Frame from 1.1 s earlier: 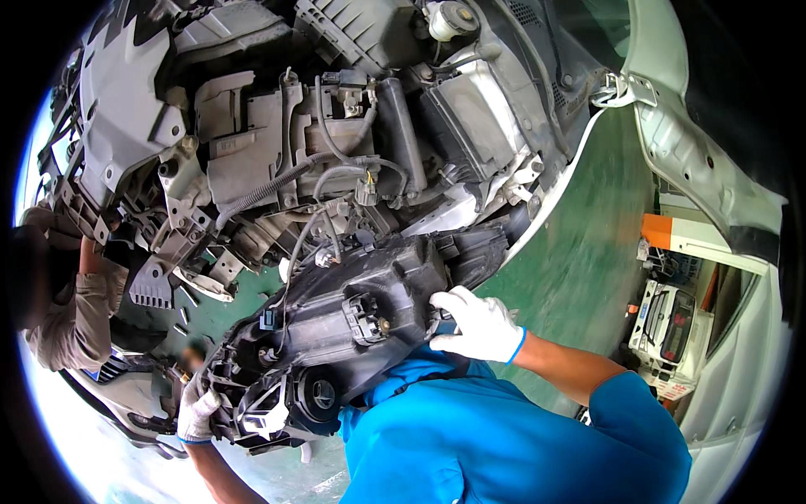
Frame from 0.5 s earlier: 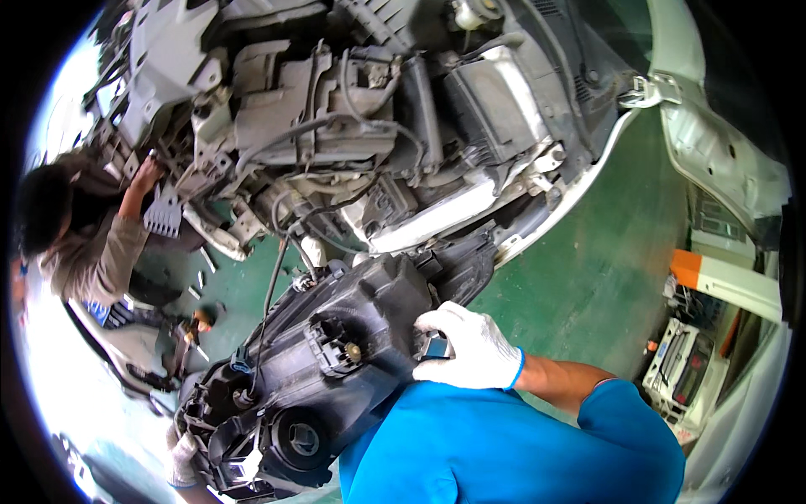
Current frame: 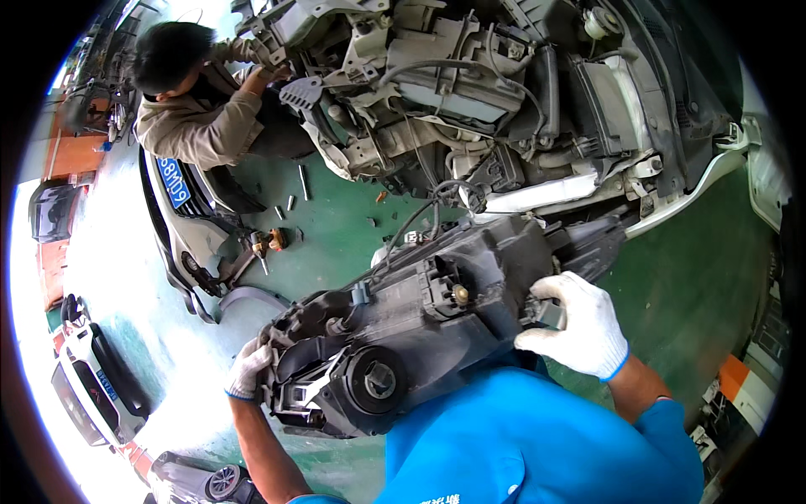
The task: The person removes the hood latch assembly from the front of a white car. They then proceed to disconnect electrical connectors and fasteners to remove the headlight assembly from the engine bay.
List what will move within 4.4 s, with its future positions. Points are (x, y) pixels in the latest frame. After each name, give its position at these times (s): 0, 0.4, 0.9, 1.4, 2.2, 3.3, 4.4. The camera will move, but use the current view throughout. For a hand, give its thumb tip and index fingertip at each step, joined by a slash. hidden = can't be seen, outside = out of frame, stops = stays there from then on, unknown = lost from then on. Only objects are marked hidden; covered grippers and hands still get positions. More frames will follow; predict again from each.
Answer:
black headlight assembly: (416, 318) (431, 284) (456, 252) (422, 257) (423, 274) (420, 269) (435, 258)
black wiring harness with connectors: (409, 223) (409, 223) (409, 223) (409, 223) (424, 168) (456, 150) (507, 118)
small metal wrench: (549, 315) (569, 278) (497, 262) (424, 246) (416, 237) (412, 228) (490, 77)
left hand: (266, 348)/(282, 339) (302, 315)/(319, 296) (327, 295)/(339, 262) (329, 296)/(341, 262) (340, 287)/(350, 256) (344, 274)/(355, 251) (337, 281)/(354, 258)
right hand: (523, 338)/(540, 294) (541, 289)/(562, 266) (568, 264)/(575, 249) (419, 267)/(421, 259) (417, 261)/(423, 242) (418, 252)/(436, 234) (466, 113)/(472, 90)

